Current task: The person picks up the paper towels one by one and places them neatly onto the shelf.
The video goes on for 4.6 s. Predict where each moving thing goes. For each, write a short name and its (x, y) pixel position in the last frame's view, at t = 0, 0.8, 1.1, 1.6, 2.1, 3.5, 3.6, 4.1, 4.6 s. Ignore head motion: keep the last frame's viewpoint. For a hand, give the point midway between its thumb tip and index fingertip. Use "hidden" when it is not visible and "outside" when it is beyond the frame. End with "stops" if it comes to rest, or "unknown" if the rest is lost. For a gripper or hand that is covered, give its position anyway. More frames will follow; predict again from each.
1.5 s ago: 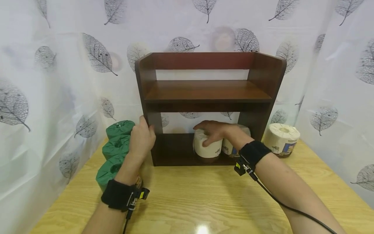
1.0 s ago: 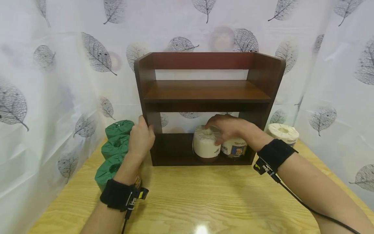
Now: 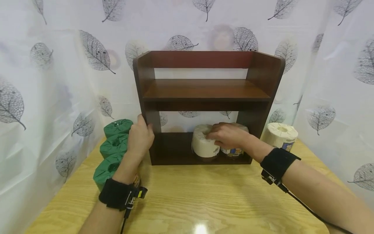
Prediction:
right hand: (211, 141) (208, 143) (208, 142) (206, 142) (203, 138) (204, 136) stops

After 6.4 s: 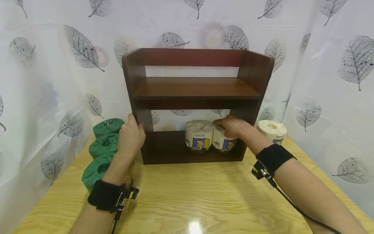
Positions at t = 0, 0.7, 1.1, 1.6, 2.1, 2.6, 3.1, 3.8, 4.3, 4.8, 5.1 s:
right hand: (219, 128) (228, 126) (244, 122) (254, 118) (264, 118) (267, 126) (265, 130) (262, 132) (262, 134) stops

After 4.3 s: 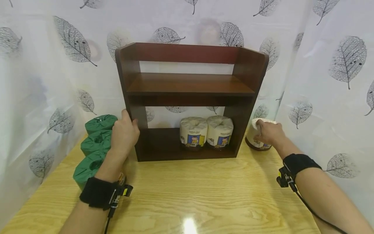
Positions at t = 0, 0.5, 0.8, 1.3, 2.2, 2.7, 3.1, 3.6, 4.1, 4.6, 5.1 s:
white wrapped paper roll: (261, 135) (261, 135) (261, 136) (260, 139) (258, 147) (258, 151) (257, 153) (249, 159) (241, 161) (226, 161) (217, 160)
right hand: (255, 132) (256, 133) (256, 134) (255, 138) (254, 148) (254, 151) (253, 154) (245, 159) (236, 161) (225, 163) (217, 164)

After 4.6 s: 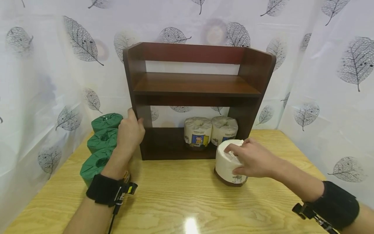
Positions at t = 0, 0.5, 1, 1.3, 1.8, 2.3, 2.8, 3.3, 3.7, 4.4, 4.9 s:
white wrapped paper roll: (231, 162) (222, 161) (209, 161) (201, 160) (189, 156) (180, 150) (173, 145) (170, 140) (168, 136) stops
right hand: (229, 164) (222, 164) (211, 165) (203, 164) (191, 160) (181, 153) (174, 145) (170, 140) (168, 135) (165, 133) (168, 129)

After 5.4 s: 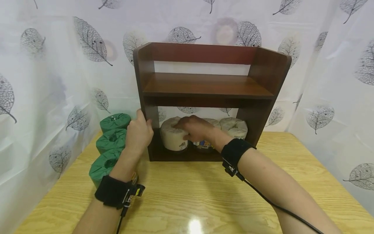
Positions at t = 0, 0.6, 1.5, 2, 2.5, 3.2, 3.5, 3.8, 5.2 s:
right hand: (178, 133) (176, 133) (171, 133) (181, 128) (178, 131) (173, 132) (173, 132) (173, 130) (231, 120)

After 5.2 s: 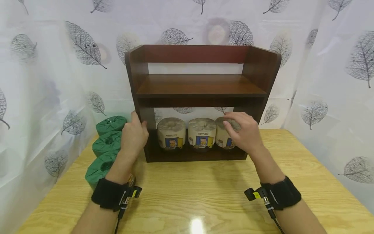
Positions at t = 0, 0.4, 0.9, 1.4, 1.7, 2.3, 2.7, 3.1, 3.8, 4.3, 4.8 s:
right hand: (224, 119) (233, 119) (208, 130) (201, 131) (199, 132) (201, 129) (220, 127) (219, 127) (228, 122) (266, 110) (261, 112)

